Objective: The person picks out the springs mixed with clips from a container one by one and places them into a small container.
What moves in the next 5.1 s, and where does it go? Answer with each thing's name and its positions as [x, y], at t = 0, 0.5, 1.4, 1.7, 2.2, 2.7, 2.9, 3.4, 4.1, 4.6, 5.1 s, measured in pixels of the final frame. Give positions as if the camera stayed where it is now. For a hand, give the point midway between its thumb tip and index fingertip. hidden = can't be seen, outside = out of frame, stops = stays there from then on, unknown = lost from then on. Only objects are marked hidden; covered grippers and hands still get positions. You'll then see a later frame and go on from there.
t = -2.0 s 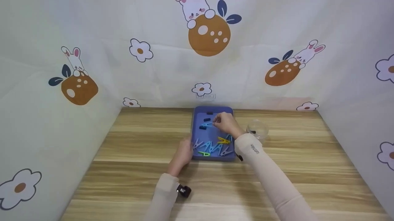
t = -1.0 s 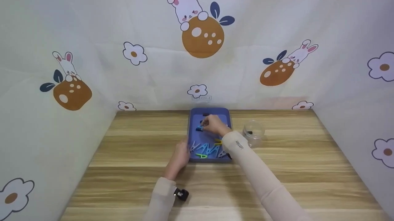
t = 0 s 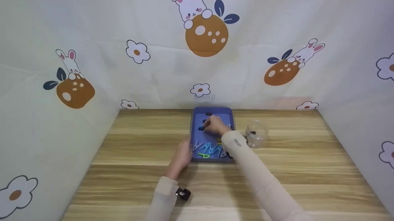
small black binder clip: [201, 128] [200, 129] [203, 122] [204, 121] [205, 120] [205, 121] [206, 121] [207, 123] [211, 124] [214, 125] [219, 126]
right hand: [201, 131] [200, 132] [202, 124] [203, 123] [204, 123] [204, 124] [205, 125] [205, 127] [209, 127] [213, 128] [217, 129]

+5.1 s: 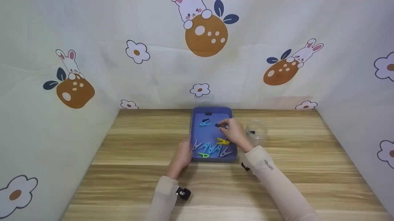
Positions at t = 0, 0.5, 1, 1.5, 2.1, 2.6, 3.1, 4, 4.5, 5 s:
small black binder clip: [219, 125] [223, 126] [229, 125] [235, 127] [241, 126] [245, 126] [250, 126] [257, 127] stops
right hand: [216, 128] [222, 129] [228, 129] [234, 129] [240, 129] [245, 130] [248, 129] [256, 130] stops

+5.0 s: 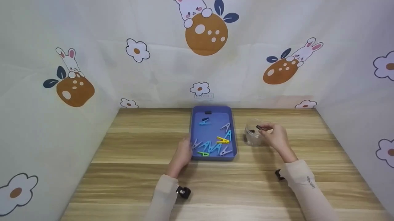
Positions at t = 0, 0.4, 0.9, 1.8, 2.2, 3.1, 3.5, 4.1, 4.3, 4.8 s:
small black binder clip: [259, 127] [254, 141] hidden hidden hidden hidden hidden hidden hidden hidden
right hand: [258, 131] [258, 131] [256, 129] [250, 124] [246, 122] [234, 121] [229, 121] [222, 120] [220, 120] [213, 118]

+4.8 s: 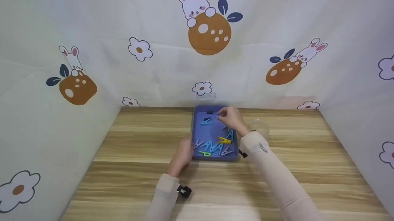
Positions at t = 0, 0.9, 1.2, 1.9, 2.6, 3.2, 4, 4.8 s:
right hand: [215, 118] [210, 118] [208, 119] [209, 119] [208, 120] [205, 120] [208, 121] [209, 120]

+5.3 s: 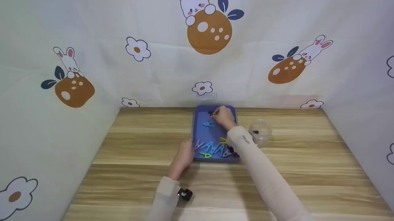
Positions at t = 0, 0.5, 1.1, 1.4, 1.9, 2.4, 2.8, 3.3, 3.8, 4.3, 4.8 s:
small black binder clip: [211, 115] [211, 115] [211, 115] [212, 116] [214, 117] [219, 118] [222, 119] [226, 119] [235, 120] [247, 119] [255, 119]
right hand: [210, 118] [210, 118] [210, 120] [210, 120] [212, 121] [217, 122] [220, 122] [225, 123] [233, 123] [245, 122] [253, 122]

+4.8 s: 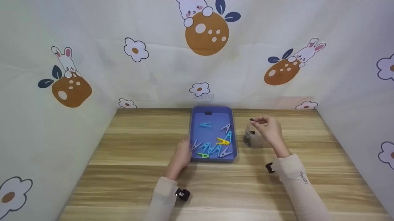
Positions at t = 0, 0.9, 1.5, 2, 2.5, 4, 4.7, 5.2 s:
small black binder clip: [252, 120] [257, 125] [257, 127] hidden hidden hidden hidden hidden
right hand: [250, 123] [257, 129] [256, 131] [256, 129] [254, 127] [235, 119] [224, 115] [218, 113]

